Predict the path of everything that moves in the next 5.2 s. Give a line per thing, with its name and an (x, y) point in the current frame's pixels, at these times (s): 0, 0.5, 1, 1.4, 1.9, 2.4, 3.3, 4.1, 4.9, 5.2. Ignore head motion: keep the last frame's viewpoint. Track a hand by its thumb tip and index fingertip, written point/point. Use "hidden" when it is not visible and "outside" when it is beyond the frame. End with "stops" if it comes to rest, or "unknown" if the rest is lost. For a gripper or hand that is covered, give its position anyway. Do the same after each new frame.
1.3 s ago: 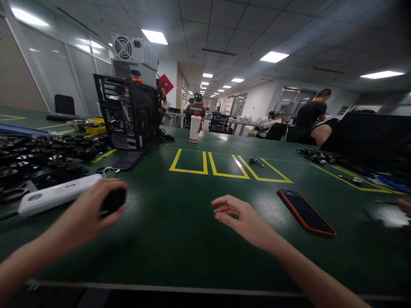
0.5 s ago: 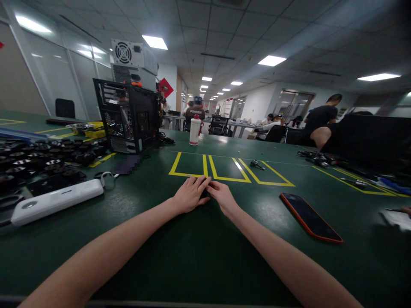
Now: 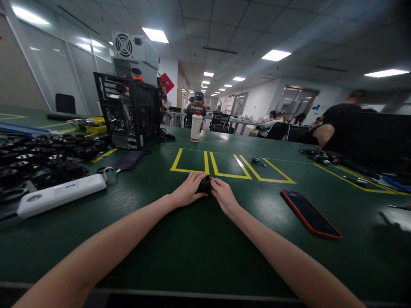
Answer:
right hand: (210, 181)/(207, 177) (209, 186)/(206, 178) (207, 191)/(207, 179) (207, 192)/(207, 181) (207, 191)/(207, 181) (207, 191)/(205, 181) (207, 189)/(206, 180) (206, 190)/(206, 182) (207, 185)/(206, 179) (206, 189)/(206, 181)

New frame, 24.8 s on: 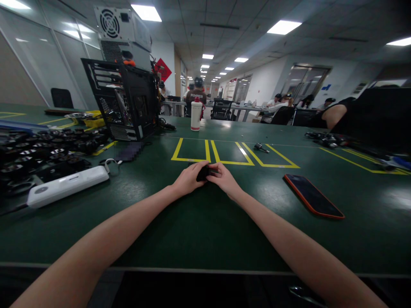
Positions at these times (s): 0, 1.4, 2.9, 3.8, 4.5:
small black plastic device: (203, 174) (203, 174) (203, 172) (210, 170) (203, 195)
left hand: (206, 181)/(210, 163) (205, 181)/(210, 163) (206, 180)/(210, 161) (208, 173)/(202, 159) (202, 205)/(202, 182)
right hand: (208, 175)/(208, 168) (209, 172)/(209, 165) (209, 174)/(210, 168) (213, 178)/(215, 167) (211, 205)/(208, 189)

